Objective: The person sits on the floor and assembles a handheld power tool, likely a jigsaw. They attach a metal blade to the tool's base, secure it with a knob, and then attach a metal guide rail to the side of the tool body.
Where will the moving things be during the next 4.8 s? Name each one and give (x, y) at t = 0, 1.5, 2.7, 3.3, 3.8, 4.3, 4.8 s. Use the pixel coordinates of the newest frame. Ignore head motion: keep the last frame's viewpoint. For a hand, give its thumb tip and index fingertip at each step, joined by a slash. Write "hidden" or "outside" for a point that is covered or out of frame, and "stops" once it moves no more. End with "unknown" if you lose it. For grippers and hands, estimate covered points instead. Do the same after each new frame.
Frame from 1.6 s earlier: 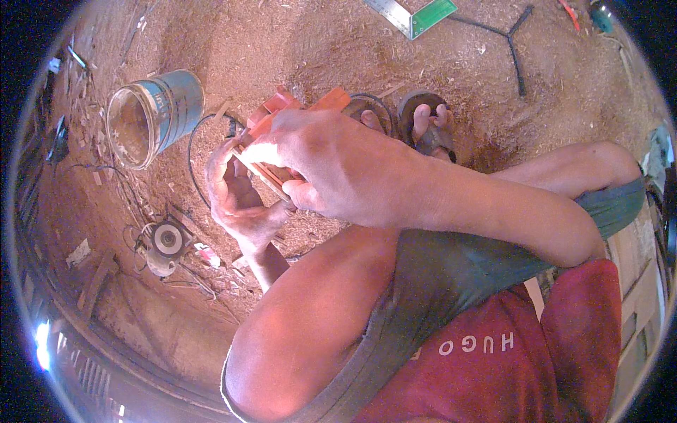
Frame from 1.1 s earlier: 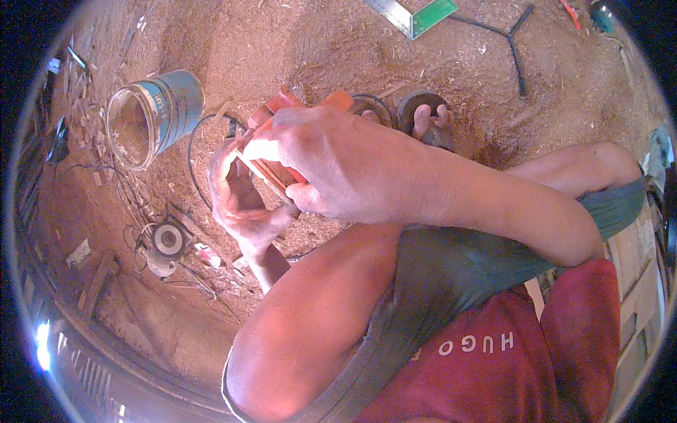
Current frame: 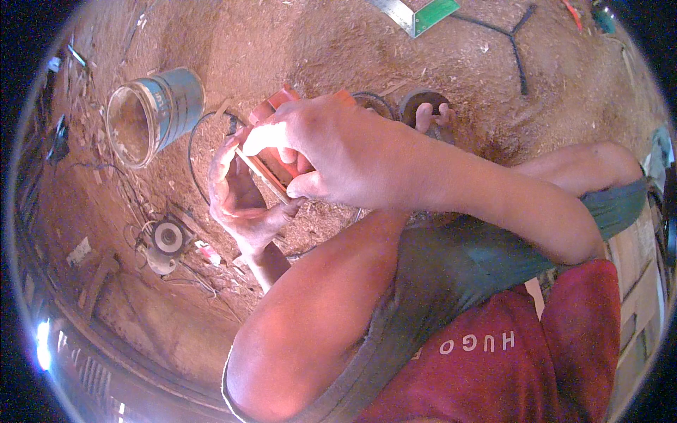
orange electric hand planer: (280, 159) (276, 164) (271, 151) (265, 148) (260, 147) (267, 148) (263, 153)
left hand: (308, 194)/(232, 138) (301, 197)/(223, 144) (286, 205)/(211, 143) (274, 201)/(206, 134) (273, 196)/(210, 138) (276, 203)/(216, 144) (272, 204)/(216, 145)
right hand: (298, 180)/(271, 153) (285, 154)/(259, 129) (309, 126)/(284, 114) (287, 143)/(292, 124) (297, 145)/(277, 106) (292, 136)/(298, 124) (309, 155)/(288, 113)

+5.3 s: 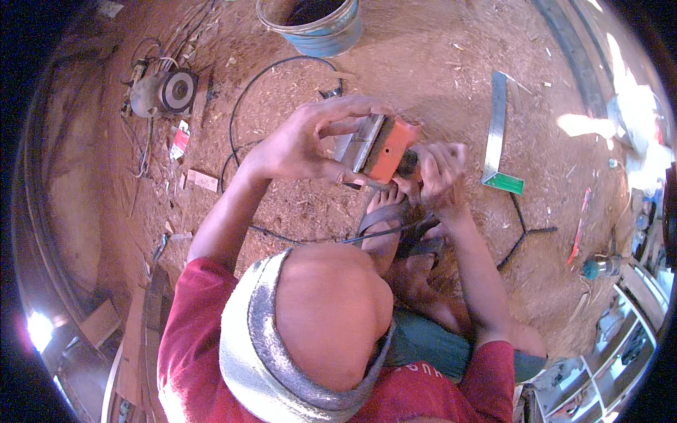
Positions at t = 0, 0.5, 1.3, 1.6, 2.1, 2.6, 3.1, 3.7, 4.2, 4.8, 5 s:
left hand: (361, 185)/(384, 109) (360, 181)/(385, 104) (338, 171)/(374, 106) (343, 173)/(385, 109) (344, 176)/(387, 113) (341, 172)/(379, 105) (340, 176)/(379, 113) (334, 181)/(370, 113) (358, 177)/(374, 110) (374, 153)/(374, 107) (376, 155)/(373, 106)
right hand: (396, 174)/(414, 150) (399, 170)/(408, 153) (400, 159)/(401, 159) (400, 168)/(417, 144) (402, 166)/(408, 144) (403, 163)/(413, 146) (400, 156)/(398, 158) (382, 176)/(404, 154) (382, 175)/(405, 151) stops

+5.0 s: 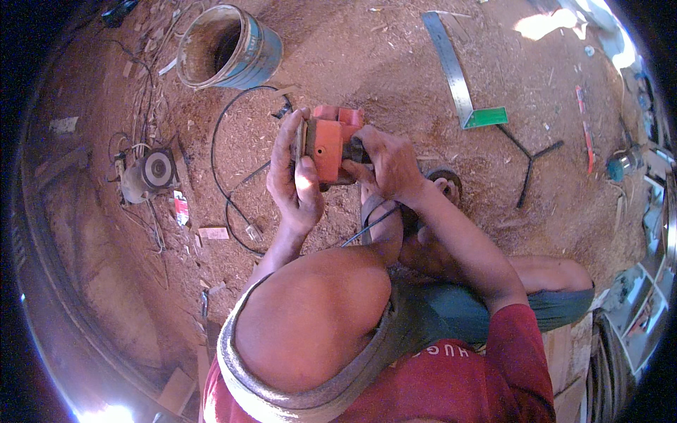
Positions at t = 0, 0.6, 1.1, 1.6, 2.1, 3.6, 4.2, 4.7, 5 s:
left hand: (308, 161)/(295, 116) (304, 161)/(294, 117) (303, 163)/(294, 120) (304, 162)/(296, 118) (302, 164)/(294, 119) (292, 156)/(287, 115) (284, 176)/(289, 126) (289, 165)/(295, 118) (287, 170)/(295, 121)
right hand: (340, 168)/(353, 135) (345, 152)/(355, 142) (349, 154)/(355, 148) (349, 169)/(358, 138) (351, 158)/(360, 142) (349, 167)/(361, 141) (344, 162)/(354, 146) (344, 171)/(359, 136) (341, 169)/(355, 139)

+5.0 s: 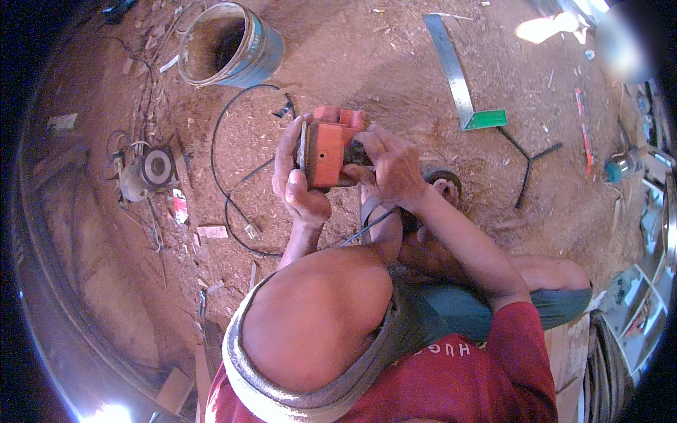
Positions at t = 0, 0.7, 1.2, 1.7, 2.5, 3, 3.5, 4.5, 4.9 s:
orange electric hand planer: (329, 151) (349, 119) (344, 144) (344, 135) (348, 130) (370, 110) (348, 118) (344, 122) (331, 128)
left hand: (291, 168)/(298, 120) (303, 178)/(325, 171) (297, 143)/(336, 128) (296, 127)/(333, 117) (297, 123)/(339, 111) (315, 124)/(349, 114) (320, 125)/(317, 80) (298, 109)/(335, 87) (290, 113)/(341, 89)
right hand: (343, 168)/(357, 138) (380, 114)/(373, 109) (364, 174)/(360, 163) (358, 167)/(355, 157) (364, 160)/(363, 150) (393, 132)/(405, 121) (347, 152)/(368, 127) (339, 147)/(348, 125) (352, 139)/(347, 115)

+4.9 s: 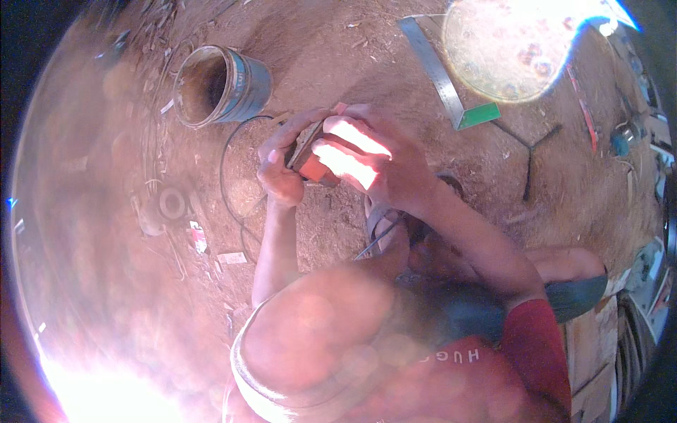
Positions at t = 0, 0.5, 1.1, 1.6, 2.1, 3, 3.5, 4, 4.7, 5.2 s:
orange electric hand planer: (313, 157) (308, 167) (311, 161) (304, 155) (320, 155) (323, 147) (319, 147) (318, 149) (317, 150) (340, 123)
left hand: (271, 151)/(320, 116) (269, 155)/(314, 113) (271, 154)/(318, 115) (271, 149)/(314, 114) (265, 165)/(312, 120) (250, 156)/(305, 113) (250, 150)/(303, 117) (253, 153)/(297, 117) (248, 155)/(297, 117) (270, 144)/(278, 115)
right hand: (334, 165)/(326, 142) (329, 175)/(316, 157) (341, 170)/(314, 156) (330, 175)/(305, 163) (415, 108)/(418, 95) (342, 166)/(357, 142) (342, 143)/(343, 161) (335, 176)/(355, 142) (333, 163)/(353, 149) (367, 118)/(369, 117)

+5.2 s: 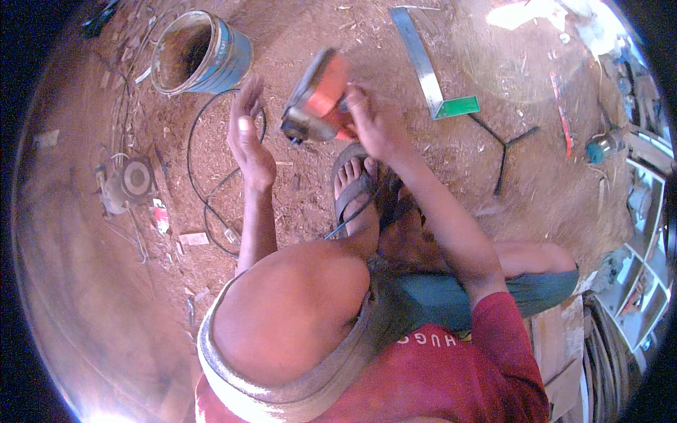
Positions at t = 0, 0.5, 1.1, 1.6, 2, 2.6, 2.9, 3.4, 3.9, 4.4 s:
orange electric hand planer: (319, 98) (336, 95) (300, 127) (295, 131) (291, 133) (294, 130) (293, 131) (293, 130) (342, 116) (355, 108)
left hand: (247, 111)/(257, 84) (296, 122)/(314, 117) (255, 139)/(280, 121) (253, 144)/(280, 127) (252, 143)/(280, 125) (254, 142)/(279, 125) (254, 141)/(281, 124) (254, 142)/(280, 123) (321, 135)/(305, 127) (344, 129)/(307, 113)
right hand: (348, 95)/(349, 97) (386, 93)/(374, 90) (318, 152)/(321, 129) (307, 165)/(316, 137) (302, 168)/(312, 140) (305, 165)/(315, 134) (303, 165)/(314, 137) (306, 161)/(315, 133) (397, 125)/(393, 122) (459, 106)/(470, 109)

